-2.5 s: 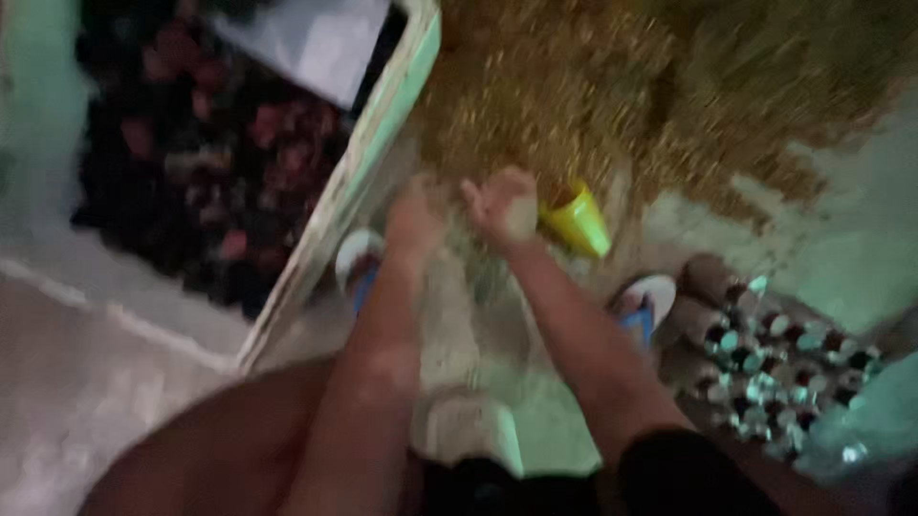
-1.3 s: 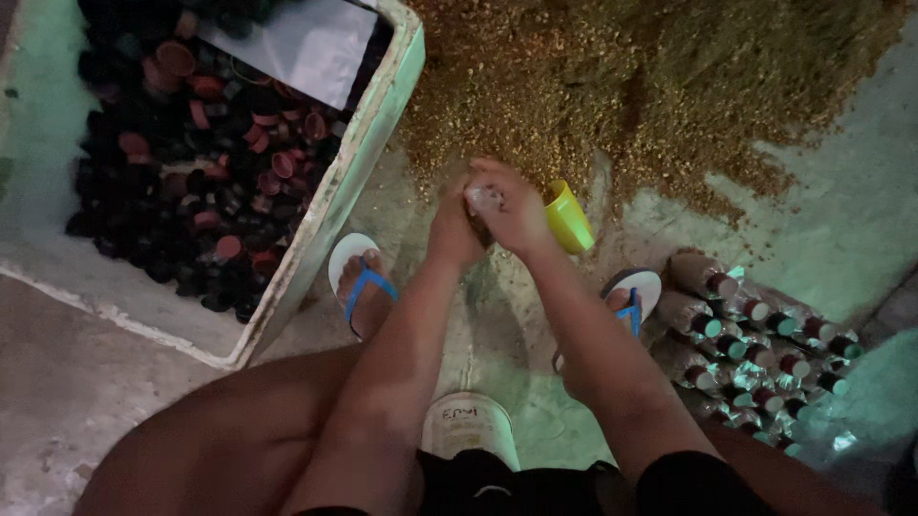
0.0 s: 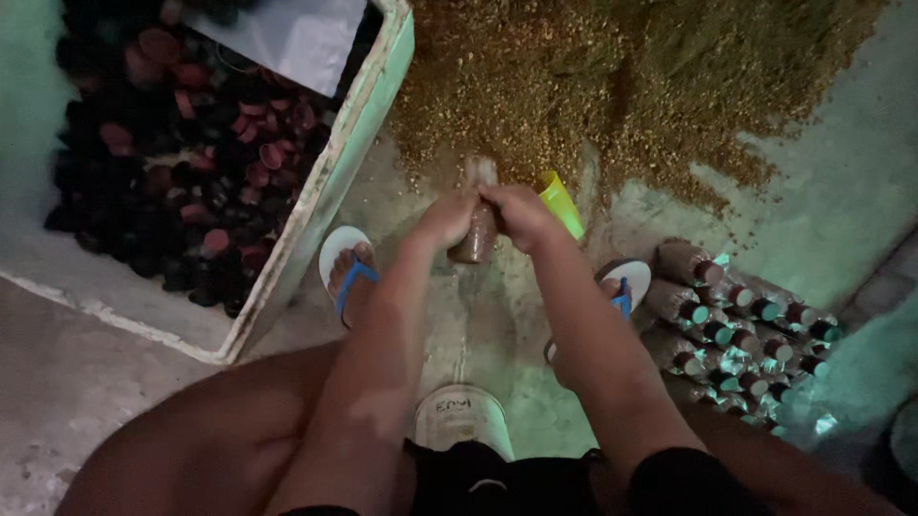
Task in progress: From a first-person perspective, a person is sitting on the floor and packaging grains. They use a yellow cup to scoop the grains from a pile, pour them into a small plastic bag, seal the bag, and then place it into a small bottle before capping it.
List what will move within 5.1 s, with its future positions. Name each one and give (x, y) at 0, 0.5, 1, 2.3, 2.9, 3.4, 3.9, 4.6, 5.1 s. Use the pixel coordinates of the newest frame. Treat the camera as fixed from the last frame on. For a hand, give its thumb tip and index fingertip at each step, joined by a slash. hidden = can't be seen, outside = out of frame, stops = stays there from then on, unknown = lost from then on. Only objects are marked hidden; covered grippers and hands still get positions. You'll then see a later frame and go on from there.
clear plastic bag filled with grain: (476, 226) (482, 229) (478, 220) (444, 204) (479, 213) (529, 218) (535, 230) (523, 245) (521, 250)
left hand: (478, 185)/(472, 197) (486, 187)/(485, 205) (475, 204)/(470, 193) (408, 183)/(398, 172) (500, 211)/(501, 187) (544, 228)/(542, 201) (582, 249)/(553, 187) (533, 259)/(556, 241) (518, 202)/(518, 216)
right hand: (474, 184)/(475, 198) (487, 186)/(486, 204) (481, 218)/(477, 182) (446, 194)/(456, 200) (473, 183)/(468, 165) (505, 239)/(519, 138) (507, 234)/(535, 189) (511, 238)/(526, 208) (507, 207)/(533, 215)

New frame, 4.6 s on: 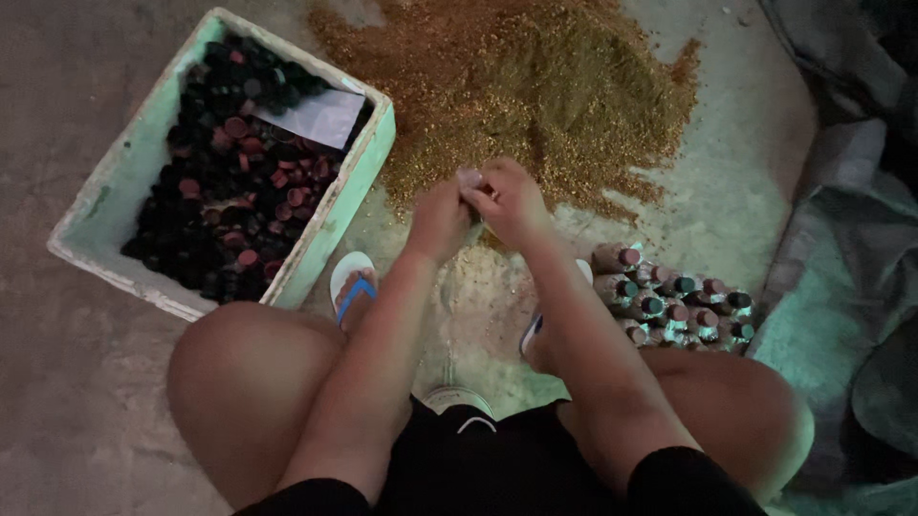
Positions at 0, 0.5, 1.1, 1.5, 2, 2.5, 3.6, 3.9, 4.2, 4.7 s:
clear plastic bag filled with grain: (472, 198) (484, 246) (492, 239) (474, 233) (461, 207) (452, 210) (425, 234) (436, 227) stops
left hand: (476, 197)/(491, 190) (477, 209)/(480, 223) (483, 202)/(496, 207) (476, 198)/(481, 212) (466, 213)/(445, 175) (464, 223)/(447, 191) (394, 235)/(379, 229) (439, 219)/(424, 202) (442, 217)/(434, 215) (434, 223)/(429, 218)
right hand: (464, 195)/(473, 181) (468, 206)/(491, 223) (484, 203)/(492, 213) (475, 201)/(477, 213) (462, 218)/(457, 183) (450, 199)/(449, 181) (448, 205)/(450, 213) (434, 209)/(437, 227) (430, 195)/(428, 187) (440, 191)/(446, 186)

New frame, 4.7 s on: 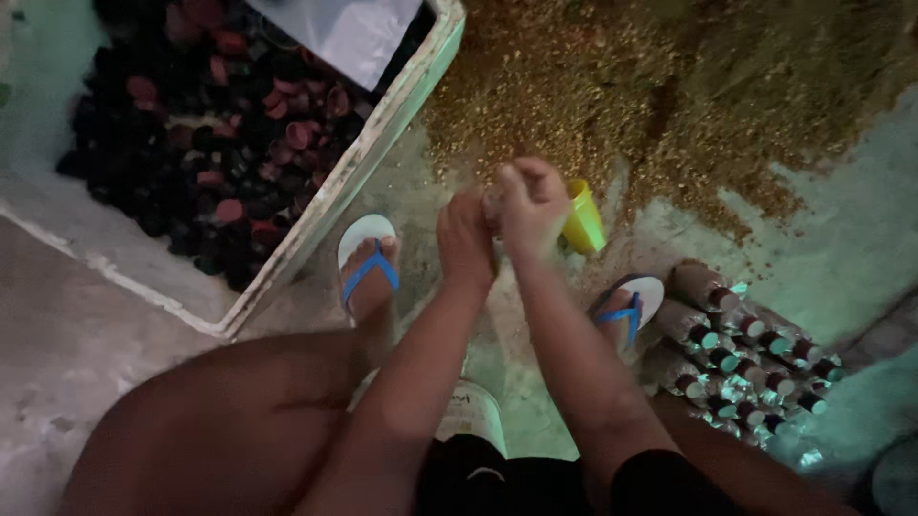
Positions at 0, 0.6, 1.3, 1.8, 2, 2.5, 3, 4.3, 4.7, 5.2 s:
clear plastic bag filled with grain: (492, 215) (463, 198) (540, 212) (569, 195) (579, 190) (530, 122) (173, 205) (213, 227) (219, 227) (233, 223)
black plastic neck ring: hidden hidden hidden hidden hidden hidden hidden (225, 204) (206, 211) (217, 209)
left hand: (486, 207)/(480, 197) (421, 212)/(400, 187) (575, 242)/(570, 177) (572, 184)/(574, 163) (594, 197)/(577, 148) (523, 112)/(529, 47) (156, 200)/(149, 145) (192, 217)/(200, 203) (206, 213)/(203, 192) (238, 210)/(218, 178)
right hand: (505, 171)/(515, 163) (481, 172)/(476, 165) (537, 179)/(557, 100) (530, 230)/(561, 178) (544, 217)/(571, 185) (489, 179)/(525, 104) (187, 230)/(122, 167) (220, 228)/(208, 171) (218, 227)/(183, 197) (217, 232)/(202, 192)

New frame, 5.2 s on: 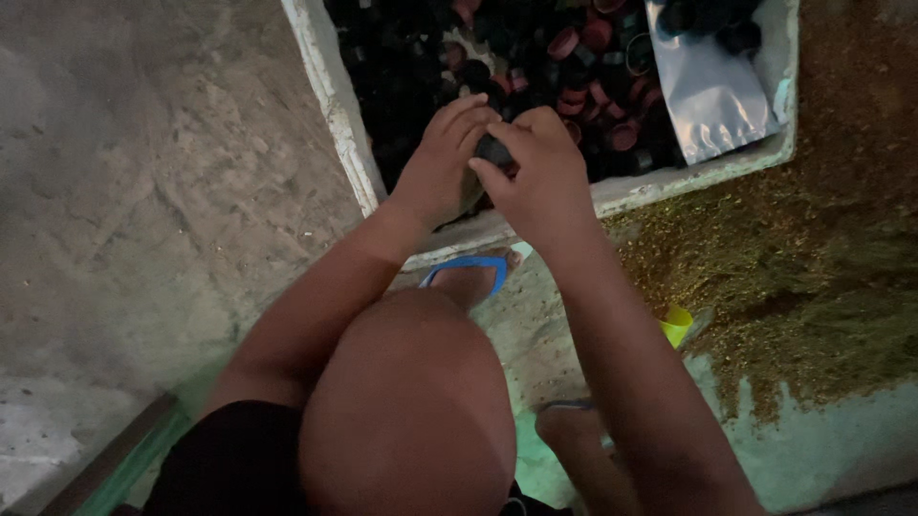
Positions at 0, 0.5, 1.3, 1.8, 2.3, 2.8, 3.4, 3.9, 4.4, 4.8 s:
clear plastic bag filled with grain: (485, 166) (492, 165) (496, 165) (511, 171) (505, 189) (498, 174) (496, 170) (494, 163) (501, 157) (495, 151)
black plastic neck ring: (493, 149) (508, 147) (496, 155) (510, 167) (504, 169) (499, 171) (497, 167) (497, 159) (511, 150) (502, 147)
left hand: (497, 159)/(499, 120) (501, 167)/(509, 113) (503, 162)/(511, 127) (508, 183)/(517, 144) (509, 207)/(530, 162) (499, 186)/(511, 140) (498, 179)/(518, 138) (497, 170)/(513, 136) stops
right hand: (477, 167)/(491, 126) (487, 155)/(499, 141) (509, 144)/(510, 137) (521, 199)/(513, 134) (507, 175)/(503, 164) (510, 151)/(509, 161) (504, 147)/(505, 148) (503, 135)/(514, 140) (533, 161)/(527, 119) (567, 108)/(574, 113)

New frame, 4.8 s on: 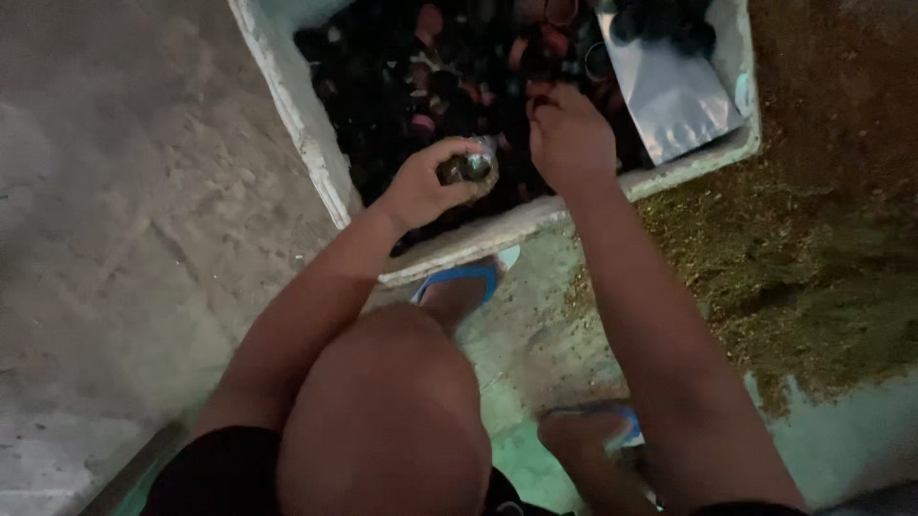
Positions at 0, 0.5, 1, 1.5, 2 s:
red plastic cap: (539, 106) (505, 162) (477, 166) (485, 176) (484, 175)
right hand: (538, 123)/(545, 127) (493, 174)/(512, 135) (478, 177)/(488, 141) (486, 166)/(494, 158) (478, 156)/(491, 148)

